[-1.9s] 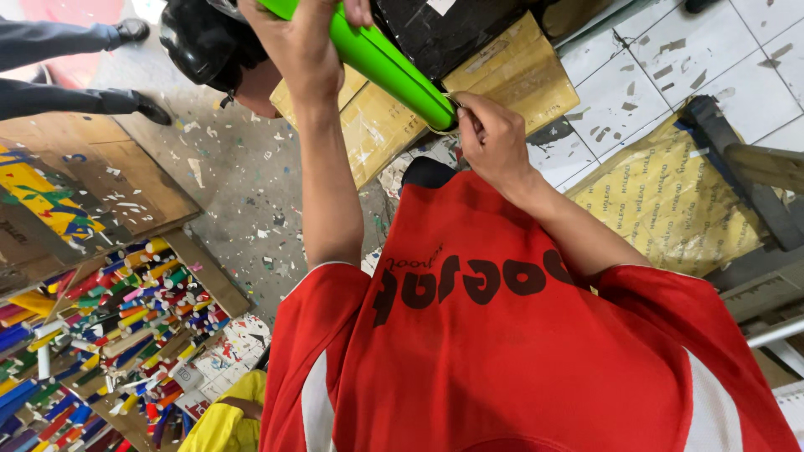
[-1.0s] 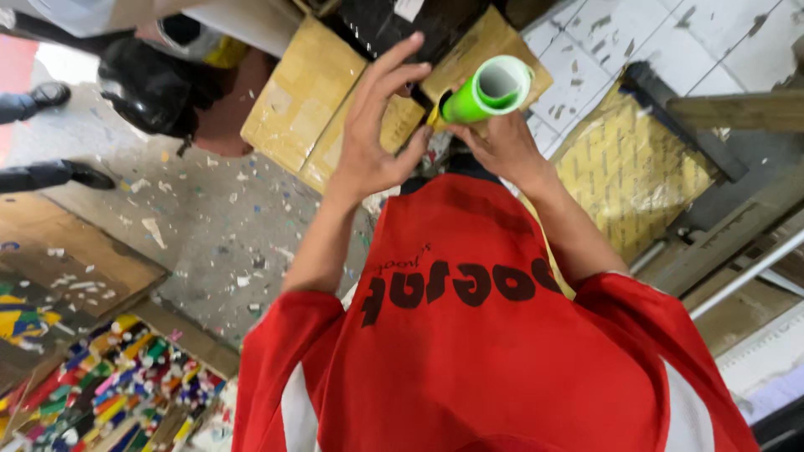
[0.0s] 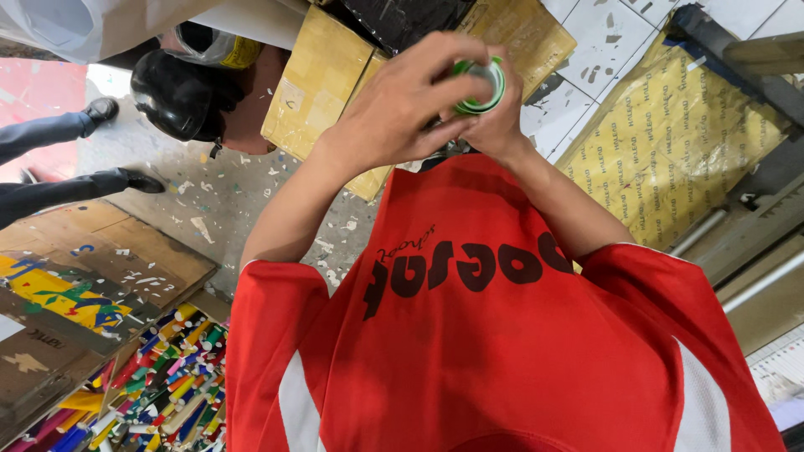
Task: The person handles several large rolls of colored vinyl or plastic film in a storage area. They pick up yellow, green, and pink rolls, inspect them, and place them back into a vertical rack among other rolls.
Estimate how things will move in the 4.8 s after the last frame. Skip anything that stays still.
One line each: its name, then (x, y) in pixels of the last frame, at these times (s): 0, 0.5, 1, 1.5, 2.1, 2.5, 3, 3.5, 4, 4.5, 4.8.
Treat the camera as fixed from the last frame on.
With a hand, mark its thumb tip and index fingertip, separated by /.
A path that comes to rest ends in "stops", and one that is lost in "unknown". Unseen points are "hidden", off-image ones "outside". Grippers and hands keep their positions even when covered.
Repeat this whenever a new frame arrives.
lime green vinyl roll: (476, 85) (482, 86) (487, 147) (491, 184) (493, 185) (509, 127) (470, 199) (360, 47) (486, 79) (649, 112) (564, 110)
yellow vinyl roll: hidden hidden (456, 101) (453, 115) (456, 121) (453, 117) (438, 143) (422, 172) (405, 203) (388, 240) (388, 240)
left hand: (468, 123)/(467, 95) (474, 132)/(471, 84) (466, 177)/(485, 155) (495, 196)/(499, 157) (486, 204)/(495, 148) (444, 140)/(433, 118) (466, 227)/(471, 162) (112, 61)/outside (447, 168)/(427, 99) (378, 98)/(436, 70) (431, 68)/(484, 59)
right hand: (432, 98)/(465, 60) (437, 94)/(470, 63) (444, 148)/(470, 120) (457, 167)/(465, 140) (471, 176)/(482, 133) (460, 129)/(479, 109) (435, 178)/(452, 140) (407, 142)/(435, 97) (414, 136)/(427, 121) (749, 85)/(696, 66) (489, 113)/(502, 90)

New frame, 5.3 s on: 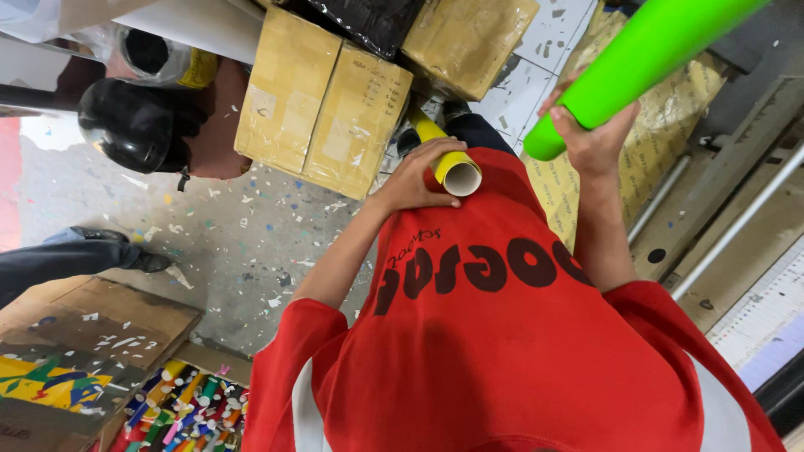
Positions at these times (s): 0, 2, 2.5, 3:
lime green vinyl roll: (641, 60) (658, 46) outside outside
yellow vinyl roll: (442, 151) hidden outside outside
right hand: (554, 104)/(571, 81) (537, 295)/(504, 240) (537, 271)/(514, 240) (547, 254)/(528, 227)

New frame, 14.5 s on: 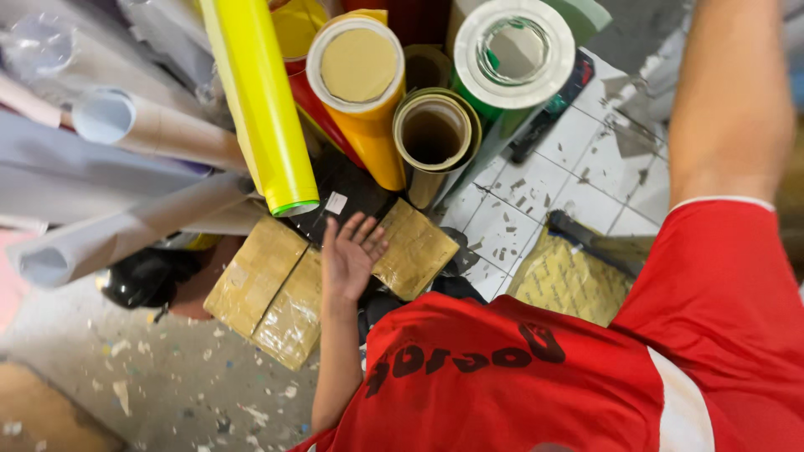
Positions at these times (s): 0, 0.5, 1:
left hand: (328, 219)/(361, 216) (381, 223)/(401, 222) (455, 242)/(470, 183)

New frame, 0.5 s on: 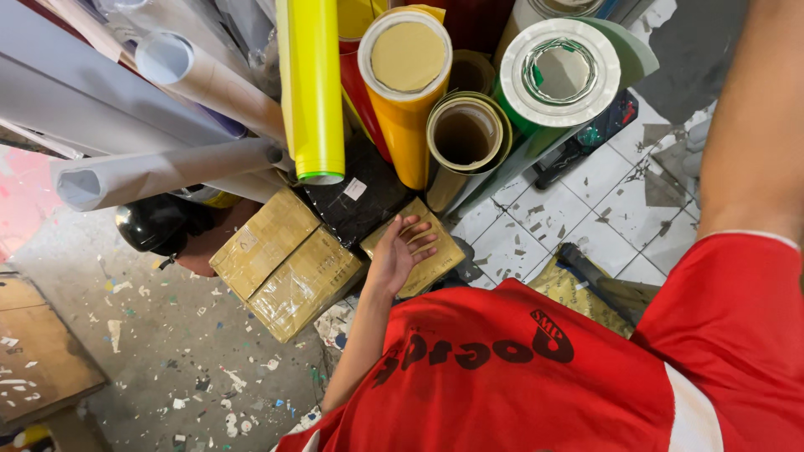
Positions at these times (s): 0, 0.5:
left hand: (396, 218)/(416, 221) (463, 248)/(490, 195)

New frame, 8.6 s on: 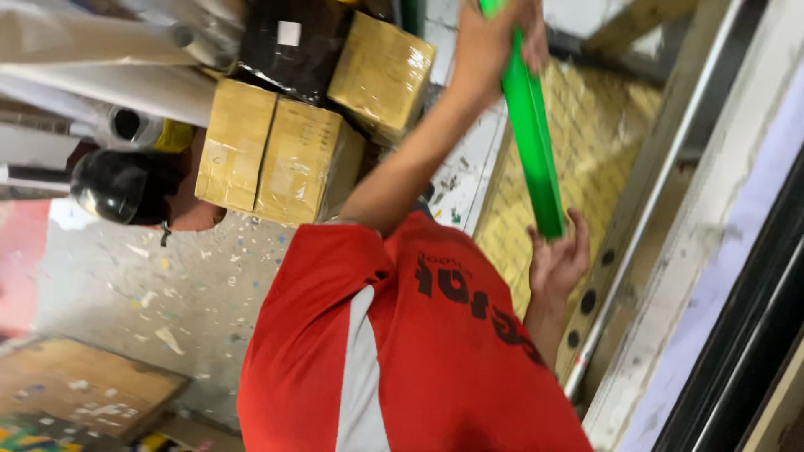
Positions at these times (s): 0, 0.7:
darker green vinyl roll: (528, 113) (453, 100)
left hand: outside/(522, 21) outside
right hand: (580, 225)/(564, 205) (540, 259)/(531, 235)

